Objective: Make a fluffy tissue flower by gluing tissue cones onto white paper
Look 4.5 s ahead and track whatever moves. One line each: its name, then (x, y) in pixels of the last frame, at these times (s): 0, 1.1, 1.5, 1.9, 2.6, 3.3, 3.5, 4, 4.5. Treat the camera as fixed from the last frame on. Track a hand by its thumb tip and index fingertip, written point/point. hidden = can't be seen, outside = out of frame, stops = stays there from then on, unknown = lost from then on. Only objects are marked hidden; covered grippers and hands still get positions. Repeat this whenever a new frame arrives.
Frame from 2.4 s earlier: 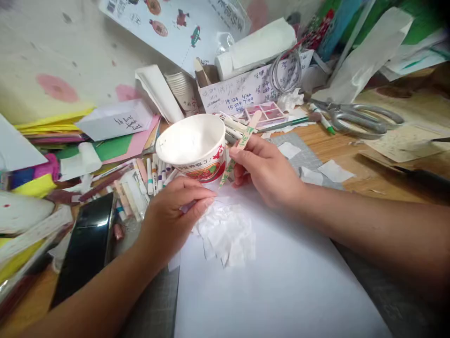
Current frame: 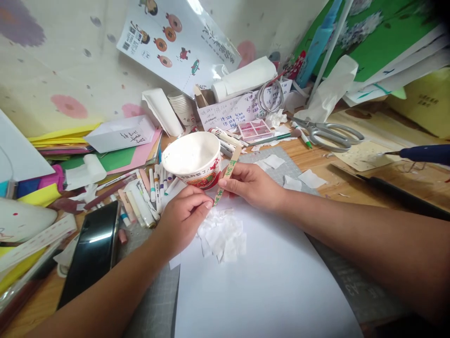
pointed wooden craft stick: (228, 174) (194, 111) (227, 181) (220, 198) (238, 167) (229, 178) (231, 177) stops
left hand: (209, 201)/(213, 208) (217, 202)/(215, 198) (211, 205)/(215, 211) (212, 206)/(212, 207) (213, 206)/(217, 207) (214, 206)/(215, 207) (213, 206)/(215, 209) (215, 214)/(219, 208) (212, 206)/(212, 211)
right hand: (212, 186)/(223, 189) (198, 147)/(204, 147) (229, 193)/(229, 195) (227, 208)/(228, 210) (223, 160)/(228, 180) (207, 184)/(224, 196) (211, 178)/(224, 192) (213, 185)/(226, 196) (213, 180)/(226, 193)

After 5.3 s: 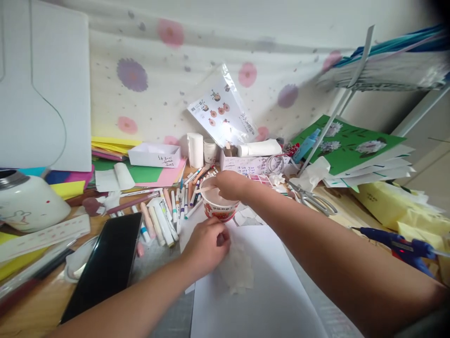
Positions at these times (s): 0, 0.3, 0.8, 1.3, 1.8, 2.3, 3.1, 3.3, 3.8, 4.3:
pointed wooden craft stick: hidden hidden (248, 225) (278, 211) (266, 234) (260, 233) (273, 218) (262, 221) (256, 217) (272, 247)
small white tissue square: hidden hidden hidden (244, 218) (244, 218) (244, 218) (244, 218) (244, 216) (242, 216) (244, 237)
left hand: (223, 242)/(226, 245) (233, 236)/(228, 234) (226, 239)/(226, 243) (229, 239)/(227, 244) (229, 239)/(226, 244) (230, 239)/(227, 242) (233, 238)/(232, 244) (232, 250)/(237, 246) (231, 239)/(231, 246) (232, 240)/(231, 244)
right hand: (218, 195)/(214, 192) (219, 187)/(220, 188) (244, 249)/(243, 247) (266, 206)/(261, 226) (250, 243)/(250, 241) (245, 241)/(247, 239) (261, 213)/(256, 212) (257, 224)/(249, 217) (252, 217)/(248, 217) (258, 247)/(256, 244)

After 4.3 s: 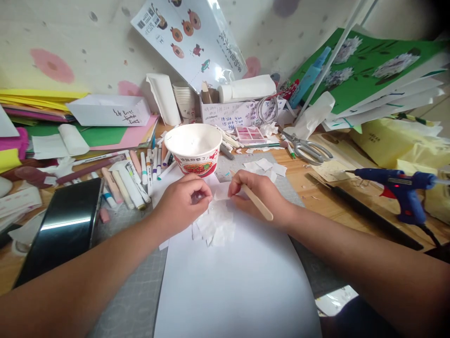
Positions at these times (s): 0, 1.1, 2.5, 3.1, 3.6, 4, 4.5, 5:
pointed wooden craft stick: (253, 198) (258, 195) (250, 212) (259, 200) (274, 230) (247, 231) (241, 208) (230, 176)
small white tissue square: (221, 192) (223, 201) (221, 198) (217, 202) (215, 208) (216, 207) (209, 206) (212, 200)
left hand: (208, 196)/(209, 201) (210, 197)/(209, 202) (208, 196)/(209, 197) (211, 207)/(206, 213) (212, 210)/(203, 214) (210, 208)/(201, 210) (204, 193)/(203, 198) (207, 204)/(205, 198)
right hand: (238, 199)/(236, 197) (238, 202)/(242, 200) (240, 207)/(238, 210) (233, 201)/(229, 194) (250, 223)/(252, 227) (234, 227)/(231, 227) (224, 211)/(227, 216) (215, 184)/(224, 195)

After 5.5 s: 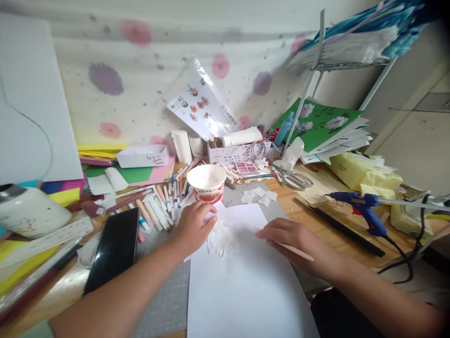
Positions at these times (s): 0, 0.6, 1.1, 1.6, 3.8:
pointed wooden craft stick: (288, 247) (291, 251) (284, 263) (297, 267) (259, 232)
white paper sheet with tissue flower: (239, 270) (244, 282) (243, 276) (250, 275) (237, 267)
left hand: (214, 216)/(216, 216) outside/(224, 280) outside/(226, 288) outside/(263, 308) unknown
right hand: (271, 242)/(256, 240) (295, 263)/(277, 257) (305, 315)/(275, 270) (308, 292)/(283, 265) (361, 207)/(366, 204)

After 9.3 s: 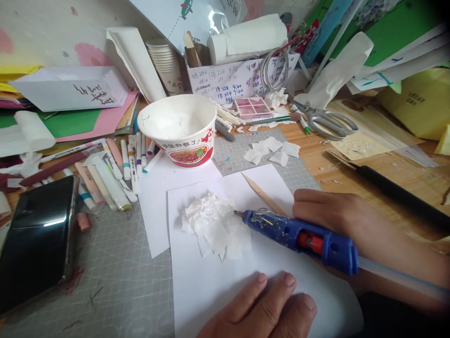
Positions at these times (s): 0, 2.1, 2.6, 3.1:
blue hot glue gun: (306, 239) (294, 219) (289, 216) hidden
right hand: (290, 231)/(309, 243) (293, 220)/(307, 231) (294, 220)/(306, 229) unknown

